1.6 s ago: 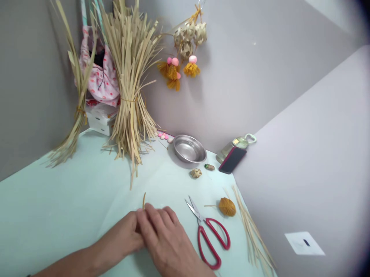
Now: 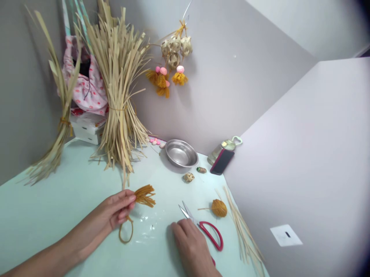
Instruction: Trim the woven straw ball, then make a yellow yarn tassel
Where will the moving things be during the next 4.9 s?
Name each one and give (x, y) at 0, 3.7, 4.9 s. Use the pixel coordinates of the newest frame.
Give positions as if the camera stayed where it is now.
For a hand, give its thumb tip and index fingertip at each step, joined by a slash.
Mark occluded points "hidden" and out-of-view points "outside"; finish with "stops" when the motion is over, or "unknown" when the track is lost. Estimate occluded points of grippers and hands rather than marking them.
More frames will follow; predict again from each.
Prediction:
yellow yarn tassel: (142, 196) (148, 224) (145, 227)
right hand: (180, 232)/(171, 231) (142, 230)/(138, 231) (142, 227)/(138, 230)

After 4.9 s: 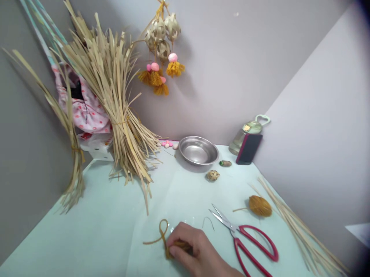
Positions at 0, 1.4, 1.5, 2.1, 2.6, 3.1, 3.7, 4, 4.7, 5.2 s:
yellow yarn tassel: (177, 248) hidden hidden (188, 214) (195, 188) (186, 195) (173, 204) (176, 200) stops

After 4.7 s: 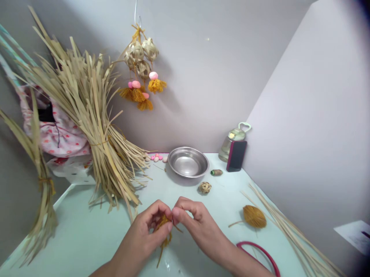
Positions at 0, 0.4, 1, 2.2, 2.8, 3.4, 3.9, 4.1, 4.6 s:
yellow yarn tassel: (164, 231) (164, 232) (164, 234) (166, 238) (166, 242) (165, 241) (168, 250) (163, 236) (164, 237)
left hand: (173, 219)/(169, 222) (169, 210)/(168, 217) (169, 213)/(167, 220) (169, 212)/(168, 221) (171, 213)/(167, 224) (170, 212)/(167, 222) (177, 220)/(174, 230) (170, 207)/(168, 219) (171, 210)/(168, 218)
right hand: (171, 208)/(174, 226) (172, 209)/(173, 215) (172, 216)/(170, 216) (166, 217)/(173, 216) (173, 216)/(172, 218) (180, 201)/(179, 205) (177, 202)/(180, 210) (172, 213)/(176, 218) (178, 199)/(177, 204)

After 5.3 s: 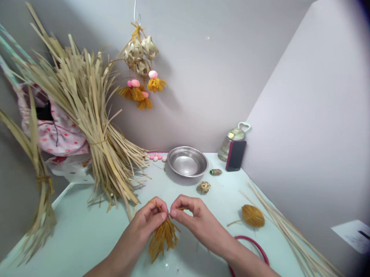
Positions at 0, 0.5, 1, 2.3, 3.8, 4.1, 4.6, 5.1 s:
right hand: (169, 210)/(170, 218) (174, 220)/(171, 221) (174, 218)/(173, 220) (169, 212)/(172, 216) (168, 213)/(171, 219) (169, 218)/(170, 223) (172, 218)/(173, 222) (173, 217)/(173, 222)

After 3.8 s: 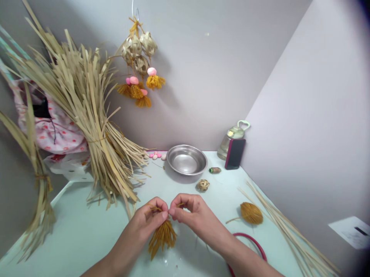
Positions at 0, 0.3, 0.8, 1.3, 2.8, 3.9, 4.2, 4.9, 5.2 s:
yellow yarn tassel: (163, 235) (161, 236) (165, 232) (166, 228) (162, 226) outside outside (149, 265) (151, 269)
left hand: (170, 209)/(167, 217) (167, 209)/(164, 219) (168, 205)/(167, 215) (166, 203)/(164, 216) (162, 201)/(162, 210) (178, 275)/outside (164, 250)/(162, 254) (160, 251)/(153, 255) (159, 245)/(153, 256)
right hand: (167, 210)/(170, 217) (168, 215)/(169, 220) (171, 215)/(172, 219) (172, 215)/(172, 219) (171, 215)/(170, 220) (172, 267)/(173, 272) (164, 250)/(158, 258) (162, 231)/(162, 231) (164, 226)/(166, 231)

